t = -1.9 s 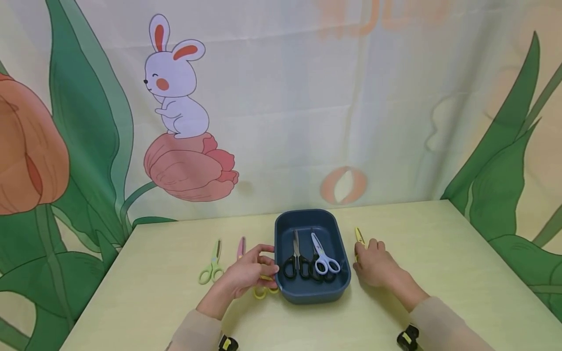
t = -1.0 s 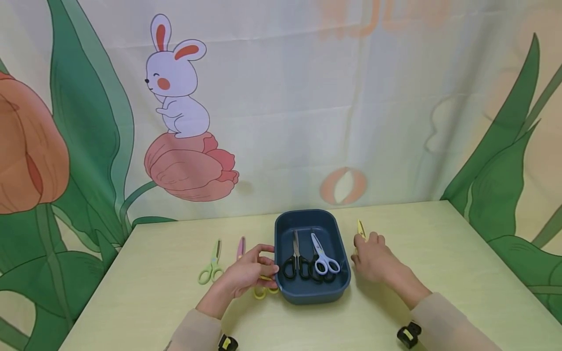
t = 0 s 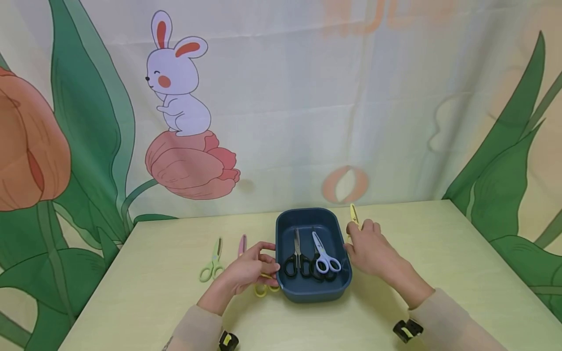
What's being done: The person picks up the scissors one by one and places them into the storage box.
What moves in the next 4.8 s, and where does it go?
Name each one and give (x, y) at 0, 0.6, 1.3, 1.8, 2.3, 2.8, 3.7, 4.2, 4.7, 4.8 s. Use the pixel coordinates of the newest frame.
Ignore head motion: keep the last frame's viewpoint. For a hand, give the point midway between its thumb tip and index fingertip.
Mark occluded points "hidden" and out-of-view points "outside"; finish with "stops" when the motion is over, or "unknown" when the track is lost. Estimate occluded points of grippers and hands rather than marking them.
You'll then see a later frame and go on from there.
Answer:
yellow scissors: (356, 221) (337, 222) (319, 232) (318, 239) (319, 247) (318, 244) (321, 253) stops
left hand: (273, 248) (273, 248) (273, 247) (273, 248) (273, 248) (273, 248) (270, 247) (268, 263) (266, 274) (266, 274)
right hand: (335, 234) (318, 235) (303, 243) (301, 247) (302, 251) (303, 248) (329, 232) (329, 235) stops

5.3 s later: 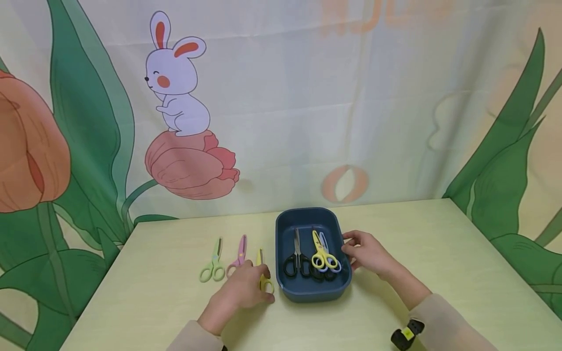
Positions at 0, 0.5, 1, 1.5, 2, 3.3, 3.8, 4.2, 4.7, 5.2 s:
yellow scissors: (263, 271) (262, 271) (261, 269) (258, 256) (260, 241) (300, 245) (298, 249) (299, 250) (299, 250) (298, 256)
left hand: (267, 276) (267, 276) (267, 272) (262, 262) (265, 250) (300, 252) (296, 253) (296, 254) (303, 250) (297, 241)

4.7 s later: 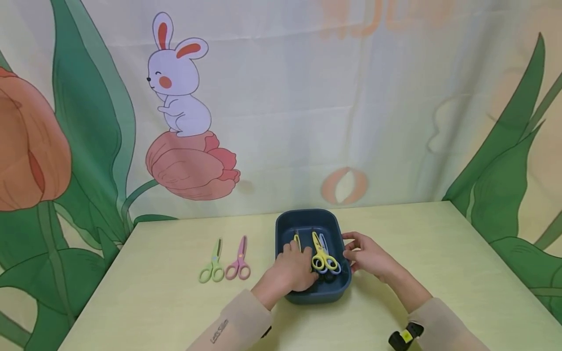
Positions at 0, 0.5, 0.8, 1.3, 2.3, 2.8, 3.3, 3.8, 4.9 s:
pink scissors: (240, 258) (240, 258) (240, 258) (240, 257) (241, 255) (241, 256) (242, 254) (241, 256) (248, 239)
left hand: (303, 251) (297, 242) (289, 238) (270, 235) (247, 256) (245, 256) (248, 255) (249, 254) (255, 242)

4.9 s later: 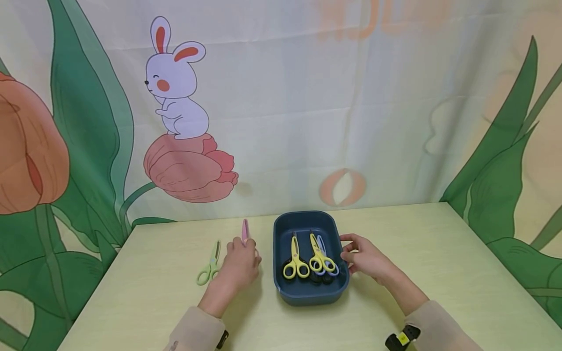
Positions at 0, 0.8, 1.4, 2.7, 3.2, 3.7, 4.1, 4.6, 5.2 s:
pink scissors: (246, 241) (263, 234) (288, 240) (296, 254) (296, 254) (296, 259) stops
left hand: (253, 244) (268, 240) (288, 248) (296, 258) (298, 258) (293, 245) (272, 240) (248, 249) (227, 259)

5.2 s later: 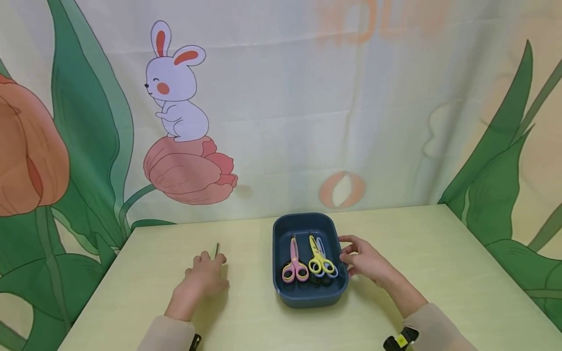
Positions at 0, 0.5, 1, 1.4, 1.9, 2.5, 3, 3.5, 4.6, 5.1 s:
light green scissors: (213, 259) (214, 261) (215, 261) (215, 262) (218, 254) (240, 242) (255, 236) (278, 237) (300, 247) (302, 251)
left hand: (227, 261) (221, 263) (220, 264) (222, 263) (229, 255) (248, 248) (262, 243) (282, 245) (300, 250) (303, 254)

